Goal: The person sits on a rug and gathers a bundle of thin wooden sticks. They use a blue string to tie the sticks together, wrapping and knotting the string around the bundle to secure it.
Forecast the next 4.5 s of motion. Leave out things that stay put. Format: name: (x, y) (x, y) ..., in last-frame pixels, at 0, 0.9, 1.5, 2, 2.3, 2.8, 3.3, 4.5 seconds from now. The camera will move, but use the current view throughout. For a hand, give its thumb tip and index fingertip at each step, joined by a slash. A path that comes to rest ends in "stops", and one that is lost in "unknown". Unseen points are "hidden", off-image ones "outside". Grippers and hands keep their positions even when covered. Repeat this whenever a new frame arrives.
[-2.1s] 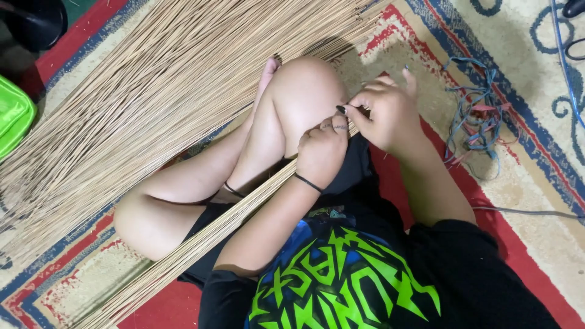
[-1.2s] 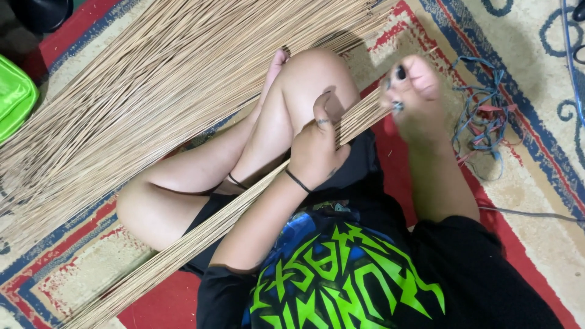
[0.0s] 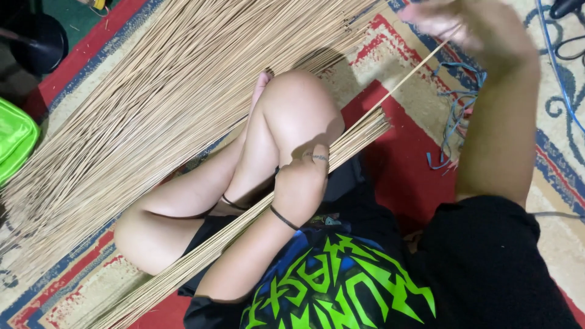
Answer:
bundle of thin wooden sticks: (247, 219) (251, 197) (223, 182) (200, 207) (222, 192) (245, 175) (252, 176) (254, 185)
left hand: (310, 162)/(316, 156) (322, 130)/(321, 132) (280, 160)/(273, 150) (229, 204)/(214, 197) (233, 200)/(224, 189) (232, 199)/(211, 191) (254, 193)/(229, 198) (247, 198)/(228, 186)
right hand: (425, 31)/(388, 34) (358, 78)/(350, 96) (342, 56)/(335, 82) (395, 40)/(396, 76) (369, 32)/(377, 65) (412, 30)/(413, 55) (416, 52)/(394, 61) (338, 17)/(339, 16)

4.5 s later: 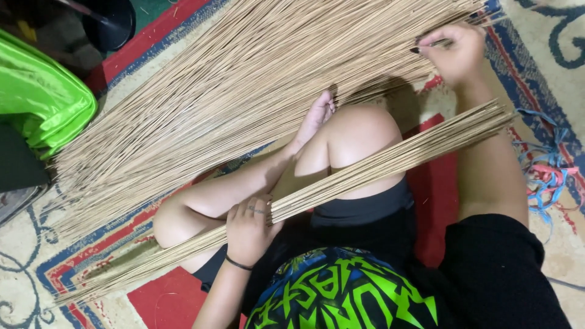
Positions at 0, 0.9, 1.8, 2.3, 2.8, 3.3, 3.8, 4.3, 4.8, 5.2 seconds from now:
bundle of thin wooden sticks: (292, 204) (279, 210) (255, 226) (252, 246) stops
single thin wooden stick: (292, 85) (272, 77) hidden hidden outside (160, 248) (169, 267) (171, 259) (170, 263) (168, 271)
left hand: (284, 216)/(268, 200) (280, 216)/(266, 197) (288, 214)/(272, 194) (288, 137)/(283, 122) (305, 136)/(276, 99) (247, 219)/(270, 214) (241, 250)/(256, 239) (233, 244)/(241, 231) (214, 251)/(226, 243) (203, 258)/(218, 248)
right hand: (418, 45)/(420, 44) (402, 75)/(403, 68) unknown

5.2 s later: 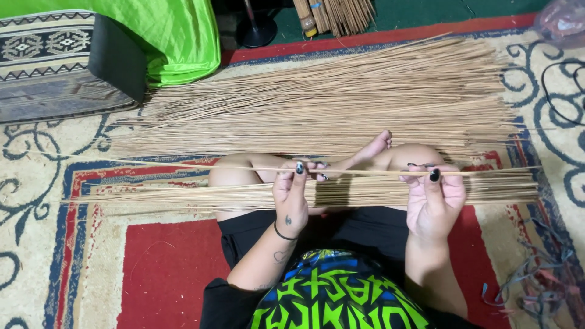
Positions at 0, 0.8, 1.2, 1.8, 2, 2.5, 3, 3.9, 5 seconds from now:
single thin wooden stick: (261, 169) (285, 169) (279, 166) (247, 172) (248, 163) (258, 164) (266, 184) (264, 173) (266, 156)
left hand: (300, 166)/(312, 166) (281, 172)/(287, 165) (296, 167)/(303, 164) (294, 167)/(307, 173) (293, 167)/(313, 164) (311, 169)/(322, 171) (323, 175)/(324, 184) (311, 170)/(332, 163) (297, 165)/(292, 167)
right hand: (435, 174)/(432, 170) (390, 175)/(397, 173) (409, 174)/(415, 174) (391, 180)/(401, 178) (418, 172)/(425, 170) (411, 174)/(421, 168) (391, 182)/(399, 179) (409, 172)/(417, 172) (428, 167)/(441, 169)

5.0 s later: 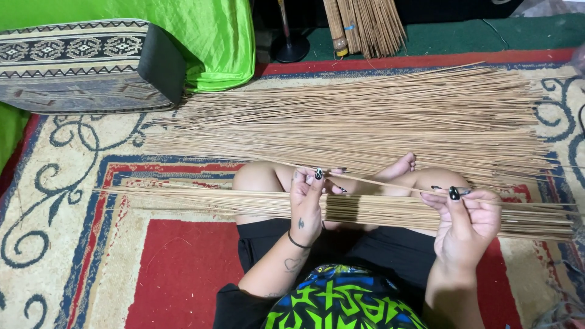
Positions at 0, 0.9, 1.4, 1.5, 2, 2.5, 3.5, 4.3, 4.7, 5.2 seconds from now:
bundle of thin wooden sticks: (340, 208) (340, 208) (340, 208) (340, 208) (340, 208) (355, 206) (354, 210) (351, 212) (356, 211) (362, 209)
single thin wooden stick: (291, 165) (291, 184) (291, 183) (292, 183) (301, 177) (399, 203) (440, 225) hidden hidden hidden
left hand: (320, 177)/(315, 178) (324, 183)/(339, 181) (323, 181)/(338, 182) (333, 185)/(344, 186) (263, 172)/(279, 167) (346, 215)/(339, 208) (344, 214)/(352, 206) (331, 221)/(341, 198) stops
right hand: (452, 193)/(466, 196) (447, 195)/(459, 195) (456, 188)/(469, 191) (452, 189)/(465, 191) (471, 191)/(482, 191) (410, 202)/(414, 209) (565, 223)/outside (536, 207)/(564, 201) (577, 205)/(583, 214) (560, 203)/(541, 213)

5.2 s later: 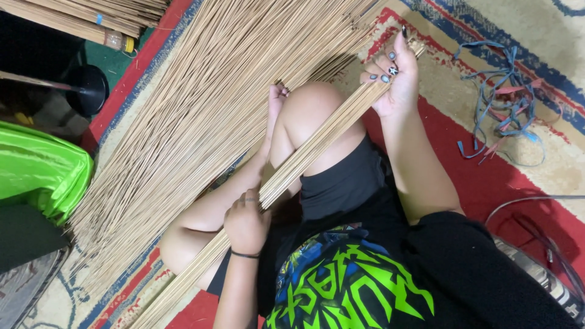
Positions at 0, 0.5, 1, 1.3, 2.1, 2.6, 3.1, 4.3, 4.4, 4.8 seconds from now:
bundle of thin wooden sticks: (276, 186) (280, 180) (287, 168) (283, 174) (273, 194) (275, 189) (263, 191) (274, 184) stops
blue string: hidden hidden hidden hidden (461, 84) (362, 64) (366, 57) (389, 43) (400, 18) (363, 75)
left hand: (265, 213)/(254, 190) (282, 186)/(272, 171) (278, 185)/(269, 172) (280, 182)/(271, 173) (266, 209)/(260, 195) (273, 206)/(266, 194) (358, 153)/(324, 107) (377, 106)/(362, 112) (377, 106)/(359, 113) (397, 114)/(359, 74)
right hand: (400, 36)/(394, 62) outside (416, 19)/(377, 25) (442, 24)/(429, 25) (470, 63)/(481, 59) (378, 61)/(372, 83) (376, 63)/(378, 84) outside/(378, 19) (422, 8)/outside (368, 85)/(369, 75)

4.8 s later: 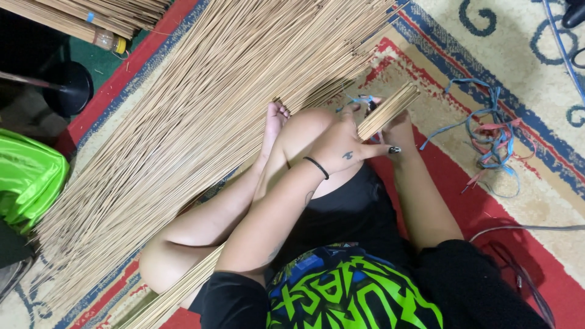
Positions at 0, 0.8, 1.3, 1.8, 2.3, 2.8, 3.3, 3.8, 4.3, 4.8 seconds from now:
blue string: (363, 101) (377, 102) (379, 106) (386, 120) (390, 127) (391, 129) (396, 133) (397, 132) (397, 133) (374, 154)
left hand: (401, 148)/(364, 104) (370, 113)/(372, 123) (371, 120)/(371, 129) (371, 128)/(374, 113) (376, 134)/(378, 130) (388, 146)/(385, 122) (370, 138)/(373, 128) (373, 137)/(370, 132) (376, 137)/(374, 130) (368, 163)/(355, 135)
right hand: (367, 110)/(369, 101) (389, 118)/(403, 106) (377, 91)/(397, 108) (381, 116)/(378, 129) (398, 116)/(390, 126) (406, 112)/(399, 120) (449, 94)/(436, 98) (411, 65)/(380, 96) (403, 83)/(389, 99) (418, 66)/(417, 98)

